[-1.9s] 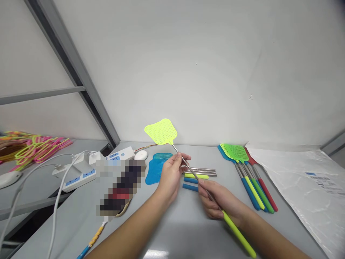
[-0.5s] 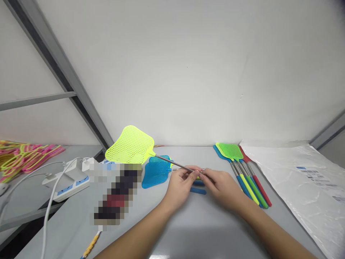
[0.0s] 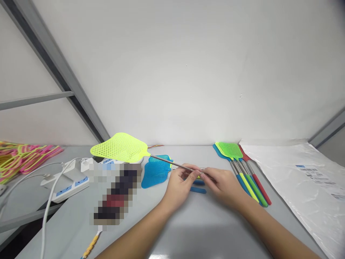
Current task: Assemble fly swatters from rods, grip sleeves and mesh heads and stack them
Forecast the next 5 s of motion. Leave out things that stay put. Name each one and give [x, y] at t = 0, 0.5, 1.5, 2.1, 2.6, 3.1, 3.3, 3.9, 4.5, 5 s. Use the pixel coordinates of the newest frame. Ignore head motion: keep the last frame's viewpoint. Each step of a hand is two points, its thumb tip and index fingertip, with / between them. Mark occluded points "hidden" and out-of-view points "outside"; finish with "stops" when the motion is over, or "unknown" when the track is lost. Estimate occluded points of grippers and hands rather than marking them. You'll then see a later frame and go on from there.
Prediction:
neon yellow telescopic fly swatter: [167, 161] [163, 161] [158, 159] [154, 164] [145, 156] [138, 148] [147, 154] [132, 155] [134, 154] [128, 156]
left hand: [199, 171]/[201, 171] [198, 168]/[201, 170] [195, 166]/[198, 168] [203, 174]/[206, 172] [194, 165]/[196, 176] [172, 155]/[179, 158] [185, 161]/[190, 163] [185, 161]/[190, 173] [178, 159]/[183, 159] [186, 160]/[192, 166]
right hand: [203, 176]/[204, 182] [204, 175]/[211, 183] [207, 173]/[215, 181] [205, 176]/[210, 182] [206, 171]/[214, 179] [210, 169]/[217, 177] [210, 171]/[219, 178] [208, 171]/[216, 177] stops

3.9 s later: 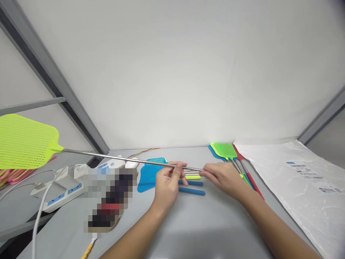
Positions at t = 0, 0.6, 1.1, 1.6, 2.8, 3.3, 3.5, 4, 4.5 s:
neon yellow telescopic fly swatter: [127, 160] [129, 158] [122, 160] [130, 157] [134, 153] [133, 155] [136, 155] [135, 155] [135, 161]
left hand: [180, 163]/[185, 175] [173, 161]/[178, 162] [181, 162]/[186, 169] [179, 158]/[185, 163] [171, 156]/[178, 159] [170, 155]/[176, 156] [165, 153]/[173, 155] [171, 155]/[175, 156] [178, 160]/[180, 165]
right hand: [202, 172]/[211, 178] [206, 170]/[212, 174] [204, 171]/[210, 176] [218, 164]/[224, 171] [219, 168]/[222, 173] [228, 164]/[230, 167] [229, 164]/[230, 167] stops

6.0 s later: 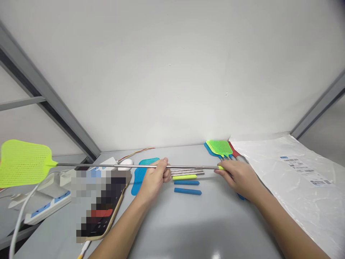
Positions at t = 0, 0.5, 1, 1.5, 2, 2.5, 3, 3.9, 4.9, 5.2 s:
neon yellow telescopic fly swatter: [124, 166] [131, 169] [145, 162] [153, 162] [156, 176] [171, 165] [166, 168] [172, 176] [179, 171] [179, 172]
left hand: [169, 159]/[162, 175] [174, 161]/[170, 177] [144, 150]/[146, 169] [149, 151]/[149, 168] [176, 162]/[175, 177] [138, 157]/[154, 158] [128, 159]/[135, 146] [153, 167]/[161, 153] unknown
right hand: [218, 169]/[220, 171] [215, 174]/[218, 175] [222, 167]/[228, 170] [221, 168]/[236, 173] [211, 175]/[225, 178] [216, 170]/[231, 175] [215, 171]/[230, 177] [200, 181]/[214, 187] [197, 187]/[203, 196] [197, 186]/[203, 195]

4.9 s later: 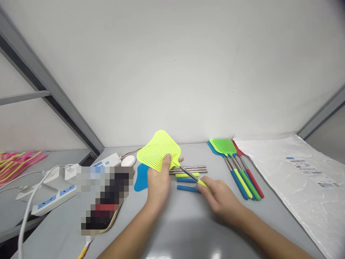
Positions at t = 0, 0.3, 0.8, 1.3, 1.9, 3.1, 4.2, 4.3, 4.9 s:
neon yellow telescopic fly swatter: [182, 168] [184, 169] [189, 161] [211, 148] [245, 158] [242, 165] stops
blue mesh swatter head: [142, 178] [142, 178] [142, 178] [142, 178] [142, 178] [149, 177] [169, 228] [176, 234] [181, 228]
blue grip sleeve: [188, 189] [188, 189] [188, 189] [188, 189] [188, 189] [180, 196] [208, 164] [208, 166] [179, 163]
right hand: [200, 185]/[206, 194] [200, 184]/[206, 193] [206, 179]/[203, 176] [219, 165]/[219, 162] [248, 167]/[249, 170] [197, 191]/[196, 187] [208, 168]/[208, 166] [208, 166]/[207, 167] [181, 168]/[183, 167]

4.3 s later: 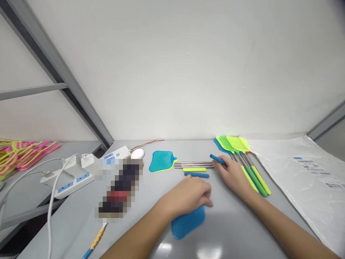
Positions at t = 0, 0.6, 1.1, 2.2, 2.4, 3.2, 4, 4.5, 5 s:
blue mesh swatter head: [189, 219] [194, 214] [190, 204] [193, 194] stops
blue grip sleeve: [218, 160] [189, 156] [191, 152] [229, 157] [225, 159] [210, 165] [204, 178] [206, 177] [207, 175]
telescopic metal rod: [195, 162] [194, 163] [197, 149] [221, 158] [220, 159] [189, 163] [175, 158] [185, 160] [188, 161]
left hand: [213, 204]/[207, 201] [223, 201]/[217, 199] [214, 189]/[209, 189] [213, 185]/[211, 180] [211, 186]/[212, 181] [178, 152]/[183, 157] [162, 147]/[169, 152] [178, 151]/[182, 157] [175, 151]/[183, 156]
right hand: [215, 161]/[214, 163] [188, 162]/[190, 161] [198, 152]/[197, 151] [217, 157]/[218, 165] [214, 158]/[219, 168] [205, 167]/[205, 182] [198, 177]/[206, 189] [199, 176]/[206, 189] [199, 175]/[205, 187]

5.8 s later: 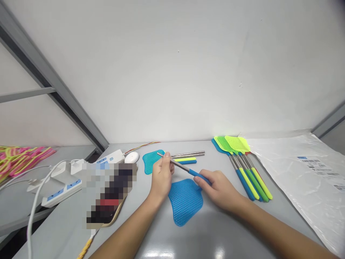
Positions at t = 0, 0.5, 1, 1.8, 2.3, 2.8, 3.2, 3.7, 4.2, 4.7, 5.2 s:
blue grip sleeve: [201, 177] [200, 182] [200, 182] [193, 166] [193, 168] [193, 181] [208, 187] [217, 173] stops
telescopic metal rod: [182, 166] [182, 172] [183, 172] [176, 163] [177, 164] [181, 170] [210, 167] [227, 162] stops
left hand: [170, 152]/[168, 168] [168, 159]/[174, 175] [170, 159]/[176, 175] [158, 153]/[163, 165] [159, 154]/[165, 167] [167, 154]/[176, 164] [205, 178]/[206, 165] [211, 192]/[211, 181] [211, 191]/[211, 184] [209, 187]/[208, 181] [210, 189]/[208, 187]
right hand: [195, 178]/[205, 188] [194, 184]/[205, 192] [194, 184]/[205, 191] [203, 169]/[207, 181] [206, 169]/[217, 183] [194, 186]/[203, 193] [206, 166]/[208, 179] [223, 148]/[220, 156] [222, 142]/[230, 160] [219, 146]/[224, 163] [221, 148]/[226, 164]

